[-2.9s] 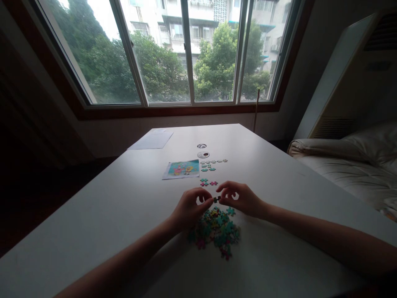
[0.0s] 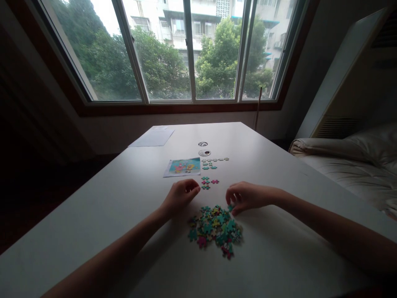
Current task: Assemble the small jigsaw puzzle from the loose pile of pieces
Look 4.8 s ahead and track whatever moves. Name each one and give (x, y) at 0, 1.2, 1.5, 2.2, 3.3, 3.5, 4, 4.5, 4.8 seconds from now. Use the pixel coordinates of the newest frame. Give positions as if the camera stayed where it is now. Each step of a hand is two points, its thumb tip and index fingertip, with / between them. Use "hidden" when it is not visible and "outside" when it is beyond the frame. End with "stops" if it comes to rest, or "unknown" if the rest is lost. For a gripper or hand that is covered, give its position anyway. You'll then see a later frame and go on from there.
teal puzzle piece: (231, 208) (215, 198) (213, 190) (220, 182) (215, 175) stops
left hand: (199, 188)/(198, 192) (213, 201)/(212, 205) (211, 193)/(210, 198) (211, 193)/(209, 197) (202, 200)/(203, 203) (201, 200)/(202, 203) (201, 199)/(202, 203) (206, 206)/(210, 207) (209, 210)/(212, 212)
right hand: (236, 216)/(231, 206) (218, 201)/(217, 195) (222, 189)/(221, 188) (229, 184)/(227, 183) (220, 176)/(219, 176) (219, 176)/(219, 177) (222, 179)/(218, 179) (222, 215)/(215, 209) (221, 216)/(215, 208)

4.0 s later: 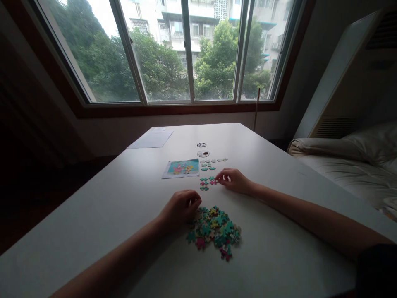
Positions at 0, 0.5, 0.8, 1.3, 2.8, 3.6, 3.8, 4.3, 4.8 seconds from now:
pink and yellow puzzle piece: hidden hidden (210, 211) (210, 207) (230, 168) (220, 181) (218, 188) stops
left hand: (198, 202)/(199, 205) (204, 208)/(208, 209) (206, 212)/(210, 214) (206, 209)/(208, 212) (203, 208)/(201, 214) (203, 204)/(200, 210) (203, 202)/(200, 209) (209, 214)/(221, 207) (212, 215)/(216, 208)
right hand: (220, 181)/(215, 181) (219, 217)/(212, 211) (219, 218)/(213, 210) (215, 208)/(215, 204) (237, 169)/(235, 169) (226, 182)/(225, 182) (223, 188)/(222, 188) (222, 191)/(218, 191) (222, 190)/(216, 191)

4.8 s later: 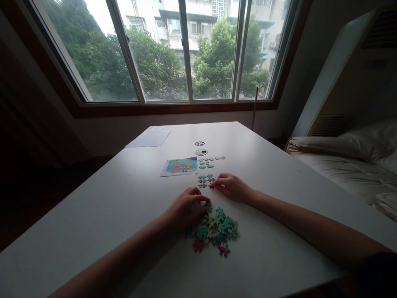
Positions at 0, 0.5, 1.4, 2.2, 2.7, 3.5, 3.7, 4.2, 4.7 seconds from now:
teal puzzle piece: (208, 204) (208, 206) (206, 197) (226, 166) (221, 170) (214, 166) stops
left hand: (206, 209)/(211, 203) (208, 211)/(209, 204) (204, 194)/(203, 185) (194, 193)/(196, 191) (192, 197)/(196, 195) stops
right hand: (216, 187)/(211, 187) (216, 186)/(213, 187) (210, 201)/(207, 195) (229, 170)/(228, 164) (224, 173)/(224, 169) (215, 167)/(216, 164) (216, 166)/(216, 165) (217, 166)/(216, 164) (220, 214)/(212, 210)

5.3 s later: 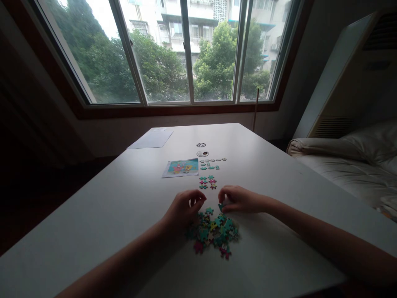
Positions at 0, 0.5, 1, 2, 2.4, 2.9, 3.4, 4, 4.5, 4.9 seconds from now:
teal puzzle piece: (221, 205) (210, 204) (210, 195) (226, 174) (225, 176) (221, 176) (222, 171) (220, 167) stops
green puzzle piece: (209, 212) (209, 212) (209, 212) (209, 212) (203, 208) (199, 206) (195, 205) (193, 203) (190, 203) (189, 203)
left hand: (202, 201)/(206, 201) (209, 205)/(208, 208) (208, 197)/(207, 202) (201, 207)/(210, 207) (200, 207)/(207, 207) (198, 207)/(202, 207) (192, 202)/(198, 205) (189, 202)/(197, 203) (187, 204)/(195, 202) (185, 204)/(189, 202)
right hand: (224, 212)/(221, 204) (214, 205)/(212, 202) (214, 201)/(215, 192) (228, 179)/(228, 174) (228, 180)/(228, 175) (225, 181)/(224, 176) (223, 173)/(224, 171) (222, 167)/(222, 166) stops

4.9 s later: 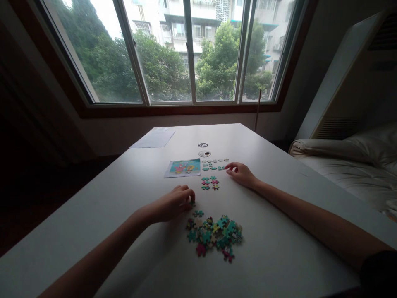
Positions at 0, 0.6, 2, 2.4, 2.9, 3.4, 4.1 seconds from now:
green puzzle piece: (193, 204) (190, 205) (209, 200) (221, 182) (229, 172) (226, 163) (215, 164)
left hand: (189, 206)/(194, 204) (186, 208)/(189, 205) (209, 201)/(205, 201) (205, 202)/(203, 199) (199, 213)/(198, 213) (193, 207)/(195, 208) (193, 207)/(196, 208)
right hand: (228, 171)/(226, 170) (221, 193)/(216, 191) (217, 200)/(215, 199) (229, 184)/(226, 184) (235, 175)/(233, 174) (230, 165)/(230, 165) (219, 163)/(219, 163)

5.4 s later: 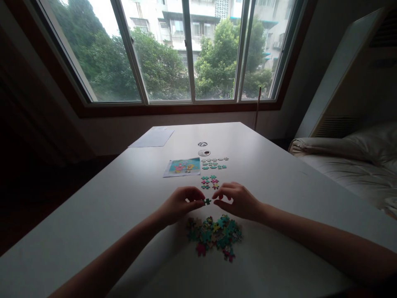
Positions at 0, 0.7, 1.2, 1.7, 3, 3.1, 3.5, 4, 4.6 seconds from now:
teal puzzle piece: (208, 201) (211, 197) (223, 178) stops
dark puzzle piece: hidden hidden (192, 219) (192, 219) (194, 221) (193, 221) (193, 222) (193, 220) (204, 198)
left hand: (205, 203)/(204, 202) (203, 198)/(205, 194) (193, 211)/(195, 210) (194, 217)/(193, 217) (195, 220)/(197, 220) (194, 221)/(196, 220) (193, 221)/(195, 220) (192, 229)/(194, 221) (206, 199)/(202, 198)
right hand: (217, 203)/(215, 201) (220, 198)/(218, 198) (230, 180)/(229, 180) (232, 177)/(231, 178) (229, 178)/(226, 177) (228, 180)/(223, 179) (227, 181)/(222, 180) (230, 183)/(225, 183) (222, 197)/(218, 197)

